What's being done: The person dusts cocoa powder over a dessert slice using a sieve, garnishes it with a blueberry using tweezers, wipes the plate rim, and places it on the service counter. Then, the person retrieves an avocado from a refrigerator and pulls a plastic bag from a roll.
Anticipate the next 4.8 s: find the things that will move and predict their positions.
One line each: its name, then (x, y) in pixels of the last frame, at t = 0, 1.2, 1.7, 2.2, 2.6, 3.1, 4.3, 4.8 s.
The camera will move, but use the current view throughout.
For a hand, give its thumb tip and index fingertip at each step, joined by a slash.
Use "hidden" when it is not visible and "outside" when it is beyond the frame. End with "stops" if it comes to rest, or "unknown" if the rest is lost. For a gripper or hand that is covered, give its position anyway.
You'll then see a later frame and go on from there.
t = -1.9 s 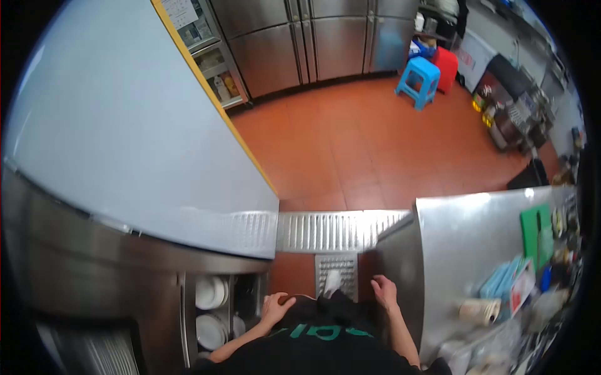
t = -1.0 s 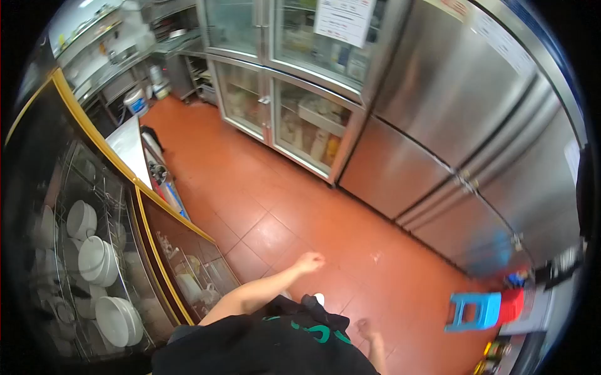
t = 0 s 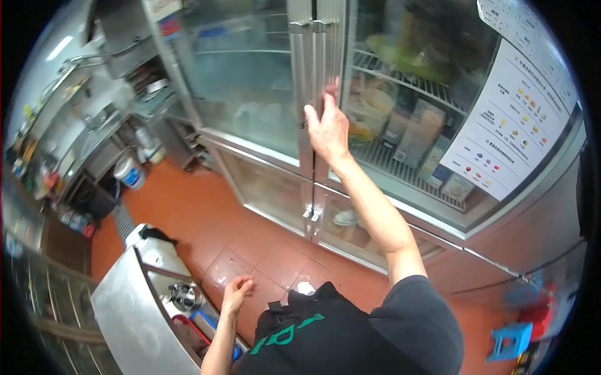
glass refrigerator door with paper notices: (437, 108) (534, 236) stops
fogged glass refrigerator door: (239, 70) (184, 123) (137, 136) (179, 99) stops
clear plastic bag of cut fruit with green print: hidden hidden hidden hidden hidden hidden (347, 73) (273, 112)
small white bowl of pale food: (376, 101) (376, 101) (377, 100) (378, 99) (377, 138) stops
left hand: (252, 282)/(253, 279) (142, 194)/(149, 169) (83, 206)/(81, 204) (218, 106)/(218, 102) (278, 94)/(278, 89) (325, 94)/(329, 91) (338, 80)/(342, 74) (267, 127)/(268, 103)
right hand: (306, 109)/(320, 97) (365, 222)/(378, 214) (380, 112)/(379, 113) (391, 112)/(392, 114) (396, 161)/(395, 163) (403, 162)/(402, 166) (406, 153)/(407, 156) (284, 137)/(290, 122)

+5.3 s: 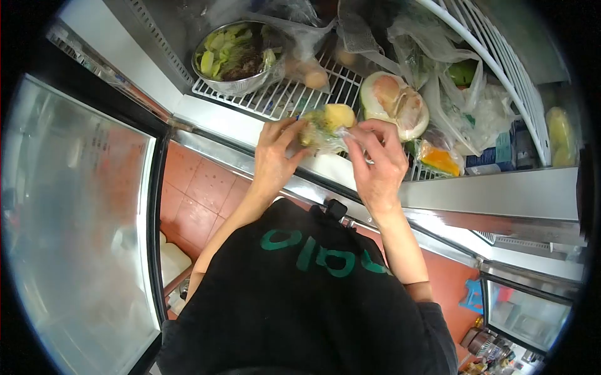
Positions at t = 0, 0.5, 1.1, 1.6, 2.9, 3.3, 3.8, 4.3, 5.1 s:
clear plastic bag of cut fruit with green print: (326, 128) (341, 146) (353, 148) (332, 143) (319, 146) (317, 151) (332, 153) (326, 161) (307, 131)
cut avocado piece: (311, 131) (316, 120) (328, 110) (328, 110) (326, 120) (324, 118) (324, 118) (324, 118) (305, 144)
left hand: (304, 152)/(302, 122) (327, 161)/(330, 147) (324, 156)/(322, 143) (305, 132)/(312, 123) (300, 151)/(295, 146) (300, 144)/(303, 134) (302, 164)/(318, 145) (282, 148)/(264, 145) (279, 102)/(282, 102)
right hand: (347, 142)/(352, 132) (385, 187)/(388, 184) (420, 158)/(434, 142) (365, 157)/(365, 142) (332, 156)/(331, 147) (344, 152)/(344, 144) (373, 155)/(374, 149) (391, 153)/(395, 141) (302, 147)/(298, 128)

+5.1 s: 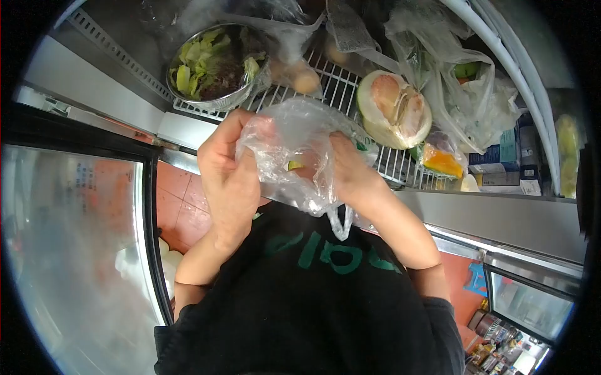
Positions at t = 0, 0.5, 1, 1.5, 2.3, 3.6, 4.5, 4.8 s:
clear plastic bag of cut fruit with green print: (300, 157) (285, 159) (331, 190) (379, 208) (497, 101) hidden hidden hidden
cut avocado piece: (299, 166) (295, 162) (406, 187) (457, 271) (447, 295) (449, 164) (361, 202) (373, 197)
small white bowl of pale food: (470, 185) (470, 185) (470, 185) (470, 185) (470, 185) (470, 185) (478, 180) (461, 106)
left hand: (265, 134)/(268, 132) (230, 120)/(245, 130) (259, 218)/(269, 123) (358, 205)/(378, 184) (477, 124)/(472, 102) (471, 143)/(467, 164) (367, 189)/(382, 175) (372, 181)/(394, 179)
right hand: (296, 172)/(290, 149) (298, 172)/(305, 158) (440, 181)/(397, 161) (464, 290)/(440, 247) (451, 299)/(447, 283) (490, 209)/(505, 197) (488, 192)/(483, 183) (465, 122)/(465, 112)

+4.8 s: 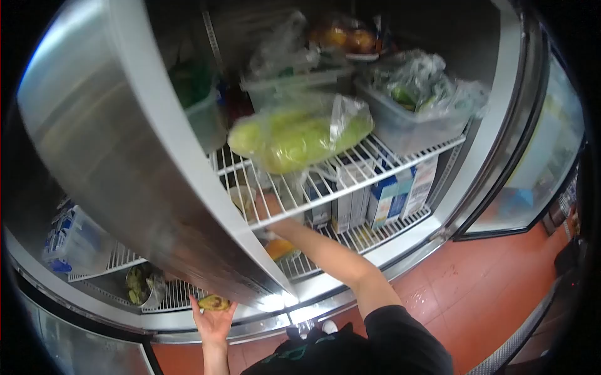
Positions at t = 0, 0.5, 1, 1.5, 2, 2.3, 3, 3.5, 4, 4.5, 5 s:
cut avocado piece: (213, 303) (221, 305) (251, 334) (247, 327) (250, 328) (247, 323) (243, 323) (242, 331) (232, 342) (221, 349) (230, 343)
crumpled clear plastic bag with handles: (282, 52) (282, 52) (265, 61) (265, 41) (276, 51) (253, 69) (267, 71) (267, 42) stops
left hand: (188, 295)/(211, 287) (199, 288)/(220, 297) (228, 326)/(243, 320) (222, 318)/(240, 315) (228, 318)/(247, 318) (230, 319)/(249, 317) (224, 314)/(243, 313) (221, 324)/(237, 320) (211, 335)/(223, 328) (201, 343)/(216, 340) (207, 337)/(221, 334)
right hand: (258, 205)/(260, 196) (298, 36)/(300, 39) (256, 56)/(257, 42) outside (273, 12)/(263, 4) (252, 65)/(244, 57) (259, 55)/(252, 40) (230, 46)/(217, 33) (234, 102)/(237, 96) (232, 106)/(229, 103) (244, 105)/(241, 103)

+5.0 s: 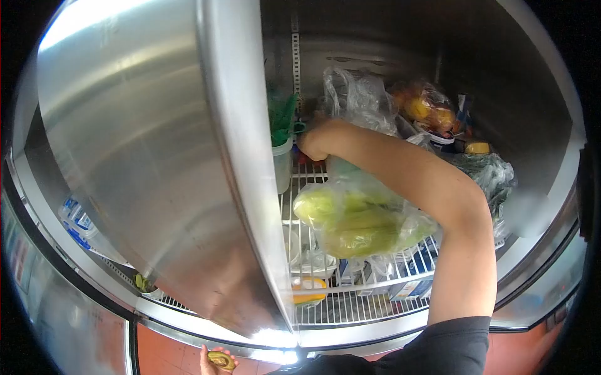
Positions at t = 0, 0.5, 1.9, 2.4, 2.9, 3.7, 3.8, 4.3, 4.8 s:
cut avocado piece: (221, 360) (229, 362) hidden hidden hidden (236, 370) (237, 369) (246, 362) (234, 373)
bag of orange fruit: (427, 109) (427, 109) (420, 108) hidden hidden (407, 111) stops
bag of long pale green vegetables: (362, 217) (362, 217) (362, 217) (362, 217) (362, 217) (362, 217) (362, 217) (359, 228) (382, 235)
left hand: (201, 347)/(216, 350) (210, 351)/(224, 351) (235, 343)/(239, 336) unknown
right hand: (317, 156)/(313, 150) (310, 173)/(309, 168) (410, 62)/(416, 53) unknown

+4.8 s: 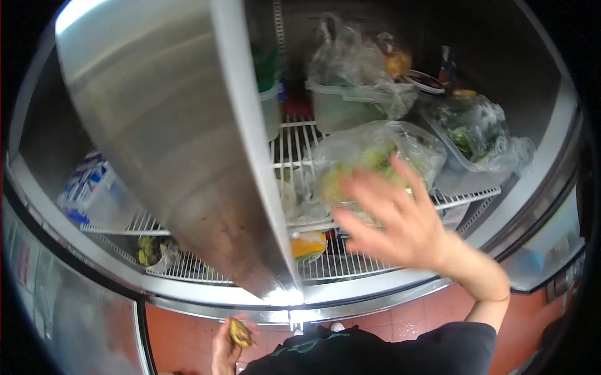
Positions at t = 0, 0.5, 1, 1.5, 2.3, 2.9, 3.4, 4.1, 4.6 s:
cut avocado piece: (240, 333) (383, 340) (504, 360) hidden hidden hidden hidden hidden hidden
left hand: (226, 319)/(246, 318) (395, 328)/(395, 327) (510, 345)/(504, 358) unknown
right hand: (358, 263)/(349, 238) (455, 352)/(460, 348) (501, 364)/(516, 353) unknown

